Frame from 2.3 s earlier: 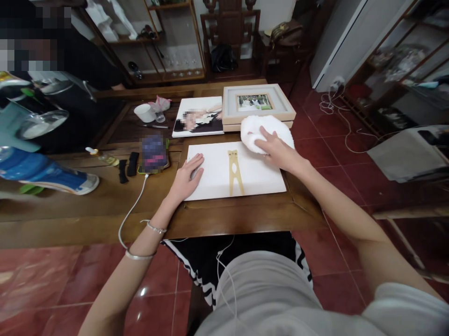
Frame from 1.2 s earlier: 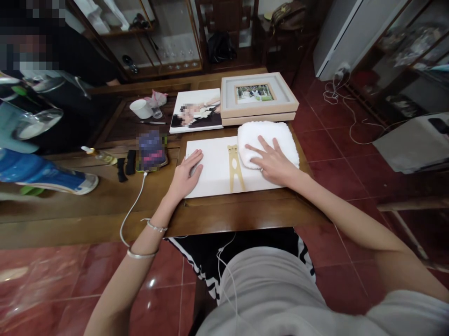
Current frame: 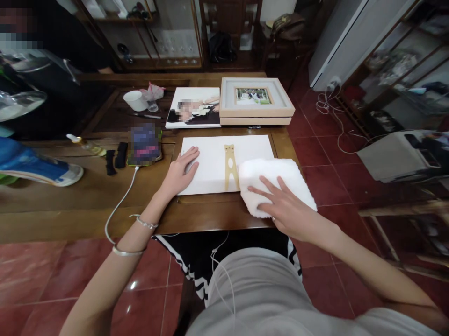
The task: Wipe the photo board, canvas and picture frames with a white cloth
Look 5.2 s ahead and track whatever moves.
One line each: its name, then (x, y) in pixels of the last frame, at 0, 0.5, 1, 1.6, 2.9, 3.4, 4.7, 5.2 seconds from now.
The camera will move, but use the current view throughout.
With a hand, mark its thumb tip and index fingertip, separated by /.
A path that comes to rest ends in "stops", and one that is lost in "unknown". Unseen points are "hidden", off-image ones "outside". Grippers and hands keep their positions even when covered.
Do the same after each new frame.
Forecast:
white fluffy cloth: (276, 187) (261, 141) (271, 179) (262, 156) (239, 149) (236, 190) (230, 145) (225, 183)
right hand: (280, 211)/(259, 212) (259, 158)/(245, 156) (278, 202)/(259, 204) (265, 173)/(249, 175) (239, 167)/(222, 163) (229, 218)/(213, 213) (221, 160)/(207, 155) (223, 208)/(210, 212)

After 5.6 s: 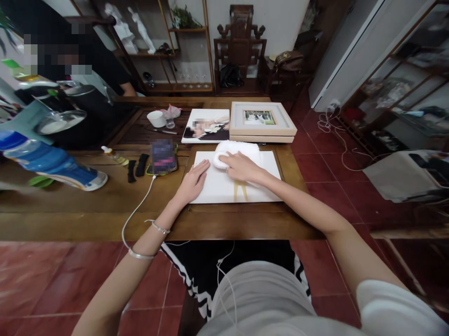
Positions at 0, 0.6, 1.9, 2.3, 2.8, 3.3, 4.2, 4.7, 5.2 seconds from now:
white fluffy cloth: (237, 157) (232, 149) (265, 159) (277, 193) (268, 157) (274, 189) (276, 192) (260, 164) (248, 167)
right hand: (231, 167)/(220, 166) (229, 159)/(222, 159) (270, 178)/(258, 177) (288, 218)/(270, 220) (265, 174)/(254, 171) (286, 211)/(274, 213) (291, 216)/(275, 218) (257, 183)/(245, 180) (251, 186)/(237, 184)

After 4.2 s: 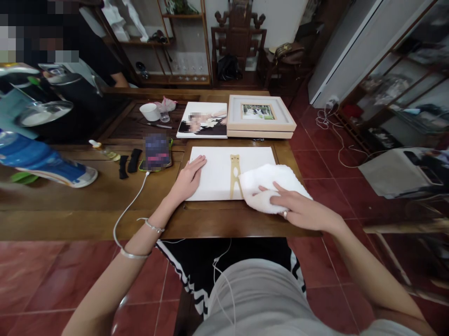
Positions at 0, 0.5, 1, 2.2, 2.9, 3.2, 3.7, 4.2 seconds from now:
white fluffy cloth: (274, 189) (258, 160) (246, 163) (234, 159) (236, 152) (233, 183) (239, 152) (231, 193)
left hand: (200, 170)/(210, 161) (201, 170)/(209, 161) (201, 170)/(209, 161) (201, 170)/(210, 161) (201, 170)/(210, 161) (201, 170)/(210, 161) (202, 166)/(207, 156) (198, 164)/(203, 154)
right hand: (289, 213)/(272, 215) (255, 180)/(243, 176) (249, 183)/(234, 181) (227, 178)/(213, 172) (230, 168)/(215, 163) (228, 206)/(212, 204) (227, 166)/(217, 159) (225, 218)/(212, 218)

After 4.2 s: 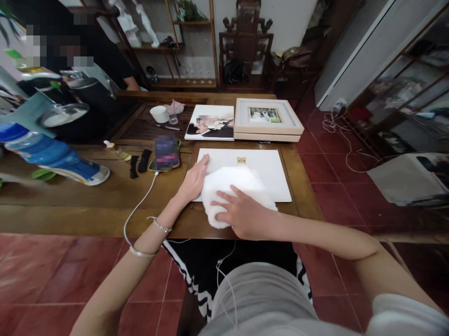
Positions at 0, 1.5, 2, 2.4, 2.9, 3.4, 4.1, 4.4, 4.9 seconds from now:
white fluffy cloth: (237, 195) (280, 153) (282, 193) (268, 151) (286, 200) (268, 154) (251, 160) (250, 164) (243, 179)
left hand: (206, 166)/(210, 156) (211, 172)/(215, 164) unknown
right hand: (231, 220)/(218, 220) (277, 168)/(270, 167) (291, 220)/(275, 221) (267, 166)/(259, 164) (297, 226)/(282, 229) (262, 166)/(255, 165) (251, 178)/(241, 179) (245, 184)/(232, 179) (243, 200)/(230, 197)

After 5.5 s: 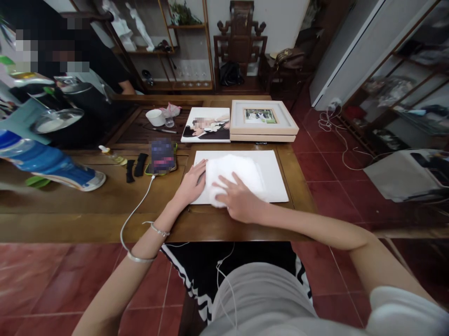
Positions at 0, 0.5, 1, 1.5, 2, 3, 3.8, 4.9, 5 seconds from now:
white fluffy cloth: (234, 180) (238, 158) (238, 201) (237, 160) (237, 196) (244, 149) (271, 174) (267, 157) (267, 150)
right hand: (229, 205)/(215, 201) (232, 175)/(219, 169) (229, 229)/(214, 222) (229, 176)/(217, 168) (239, 219)/(227, 223) (243, 158)/(237, 160) (276, 193)/(266, 194) (271, 172)/(268, 173) (268, 164)/(265, 163)

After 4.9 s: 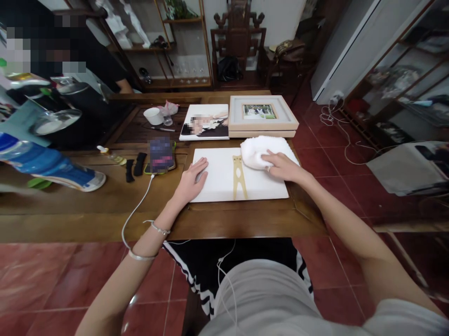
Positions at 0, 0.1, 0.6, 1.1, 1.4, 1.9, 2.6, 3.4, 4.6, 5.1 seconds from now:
white fluffy cloth: (267, 154) (266, 147) (279, 189) (268, 153) (272, 179) (263, 159) (247, 171) (237, 180) (231, 158) (246, 186)
left hand: (208, 172)/(211, 164) (208, 172)/(211, 164) (208, 172)/(212, 164) (208, 173)/(211, 164) (208, 172)/(212, 164) (208, 172)/(211, 164) (208, 172)/(211, 164) (208, 173)/(212, 164) (203, 169)/(206, 153) (211, 173)/(217, 166)
right hand: (271, 168)/(267, 169) (267, 161)/(265, 160) (285, 214)/(272, 216) (261, 170)/(249, 165) (271, 204)/(255, 202) (250, 177)/(242, 168) (246, 191)/(233, 190) (235, 202)/(223, 202) (217, 180)/(208, 171) (233, 209)/(222, 203)

